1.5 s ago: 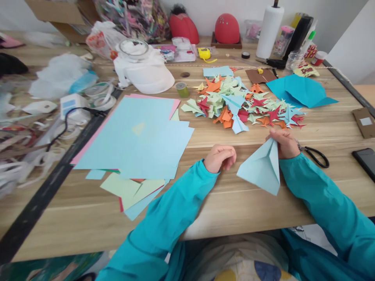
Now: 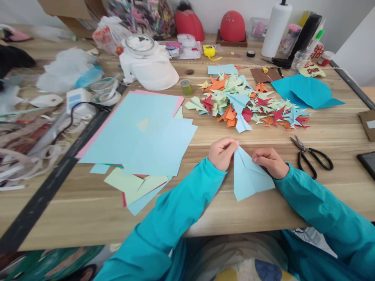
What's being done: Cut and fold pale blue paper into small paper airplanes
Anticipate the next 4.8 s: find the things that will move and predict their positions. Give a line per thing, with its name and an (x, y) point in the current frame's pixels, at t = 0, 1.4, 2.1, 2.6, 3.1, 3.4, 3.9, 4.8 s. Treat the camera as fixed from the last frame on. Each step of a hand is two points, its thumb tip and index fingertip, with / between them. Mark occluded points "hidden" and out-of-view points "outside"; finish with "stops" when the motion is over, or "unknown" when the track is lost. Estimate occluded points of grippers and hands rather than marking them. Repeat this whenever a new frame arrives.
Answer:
folded pale blue paper: (250, 175) (237, 135) (236, 130) (234, 129) (221, 124) (233, 129) (218, 123) (240, 143)
left hand: (239, 141)/(236, 150) (249, 147)/(248, 143) (252, 147)/(246, 157) (254, 149)/(246, 156) (242, 140)/(236, 147) (253, 149)/(247, 154) (240, 139)/(235, 143) (242, 140)/(242, 142)
right hand: (252, 160)/(258, 166) (259, 143)/(259, 145) (243, 160)/(247, 162) (244, 161)/(247, 163) (248, 156)/(249, 159) (246, 155)/(246, 161) (245, 157)/(248, 164) (249, 155)/(246, 149)

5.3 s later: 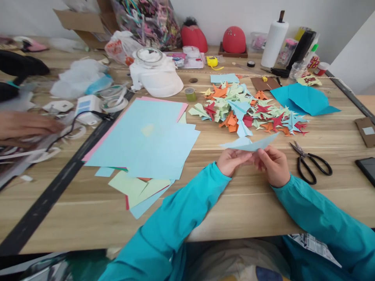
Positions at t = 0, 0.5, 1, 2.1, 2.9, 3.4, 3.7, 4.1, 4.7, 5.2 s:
folded pale blue paper: (251, 145) (246, 146) (247, 145) (242, 155) (241, 152) (241, 152) (240, 152) (241, 152) stops
left hand: (253, 155)/(253, 150) (243, 150)/(240, 141) (239, 146)/(232, 137) (237, 165)/(236, 166) (236, 158)/(233, 162) (236, 159)/(232, 163) (235, 159)/(232, 164) (235, 159)/(234, 159) (236, 160)/(241, 151) (237, 161)/(241, 151)
right hand: (258, 150)/(256, 157) (248, 163)/(245, 168) (256, 158)/(248, 150) (249, 163)/(247, 164) (246, 155)/(250, 160) stops

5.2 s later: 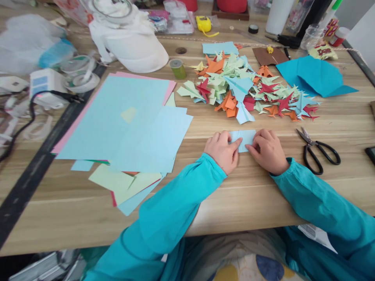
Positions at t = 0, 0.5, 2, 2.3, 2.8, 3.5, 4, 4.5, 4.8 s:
folded pale blue paper: (244, 140) (244, 140) (243, 139) (242, 139) (243, 140) (243, 141) (243, 141) (243, 138) (253, 141)
left hand: (237, 151)/(241, 139) (236, 151)/(242, 140) (237, 150)/(242, 143) (243, 155)/(241, 154) (245, 161)/(244, 154) (239, 164)/(242, 155) (235, 165)/(243, 155) (245, 152)/(241, 151) (249, 152)/(248, 148)
right hand: (248, 146)/(253, 150) (247, 145)/(251, 146) (252, 153)/(242, 154) (251, 151)/(243, 153) (253, 152)/(247, 157) (253, 153)/(253, 158) (260, 154)/(253, 156) (252, 152)/(247, 144) (257, 146)/(252, 145)

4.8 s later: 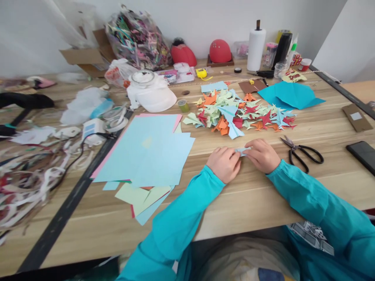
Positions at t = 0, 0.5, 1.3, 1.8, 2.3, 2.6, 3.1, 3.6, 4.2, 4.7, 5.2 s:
folded pale blue paper: (242, 151) (239, 149) (244, 154) (244, 151) (242, 153) (241, 155) (242, 162) (242, 161) (247, 168) (247, 164) (247, 162)
left hand: (239, 160)/(239, 157) (236, 152)/(233, 152) (236, 154)/(237, 149) (238, 155)/(239, 152) (238, 154)/(239, 153) (238, 153)/(238, 158) (241, 156)/(241, 160) (243, 157)/(242, 159) (248, 165)/(239, 171) (248, 163)/(241, 171) (246, 159)/(232, 174)
right hand: (246, 154)/(243, 154) (242, 154)/(241, 150) (249, 149)/(247, 148) (252, 146)/(244, 151) (241, 156)/(242, 157) (240, 158)/(241, 156) (241, 158)/(242, 159) (242, 155)/(246, 159) (241, 155)/(250, 165) (245, 150)/(250, 162) (246, 146)/(253, 160)

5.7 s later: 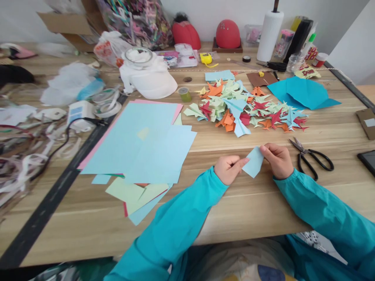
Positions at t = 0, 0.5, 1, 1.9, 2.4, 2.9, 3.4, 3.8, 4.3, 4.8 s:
folded pale blue paper: (254, 162) (250, 162) (250, 155) (246, 161) (246, 162) (245, 164) (245, 164) (243, 166) stops
left hand: (249, 158)/(240, 172) (260, 174)/(250, 165) (256, 167)/(245, 157) (246, 154)/(241, 151) (245, 154)/(242, 152) (243, 151)/(243, 153) (245, 153)/(244, 153) (242, 152)/(241, 154) (241, 151)/(241, 152) (247, 151)/(243, 152)
right hand: (260, 147)/(262, 158) (254, 152)/(256, 161) (254, 153)/(253, 154) (253, 155)/(251, 150) (249, 156)/(249, 152) (249, 157)/(248, 153) (250, 155)/(246, 150) (249, 157)/(243, 150) (248, 160)/(240, 158) (248, 156)/(244, 154)

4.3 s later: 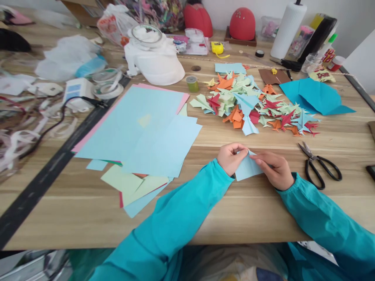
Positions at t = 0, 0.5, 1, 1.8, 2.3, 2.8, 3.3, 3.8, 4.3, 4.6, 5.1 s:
left hand: (250, 151)/(249, 152) (256, 151)/(251, 152) (255, 153)/(252, 153) (253, 145)/(252, 154) (256, 153)/(253, 154) (259, 153)/(254, 158) (256, 151)/(250, 158) (259, 156)/(253, 159) (258, 156)/(251, 161) (257, 153)/(253, 157) (256, 153)/(252, 156)
right hand: (256, 162)/(247, 158) (256, 158)/(251, 154) (255, 158)/(252, 163) (255, 158)/(253, 164) (255, 158)/(253, 164) (255, 158)/(254, 165) (257, 154)/(261, 167) (256, 156)/(258, 164) (256, 156)/(256, 164) (258, 154)/(262, 163) (264, 150)/(262, 157)

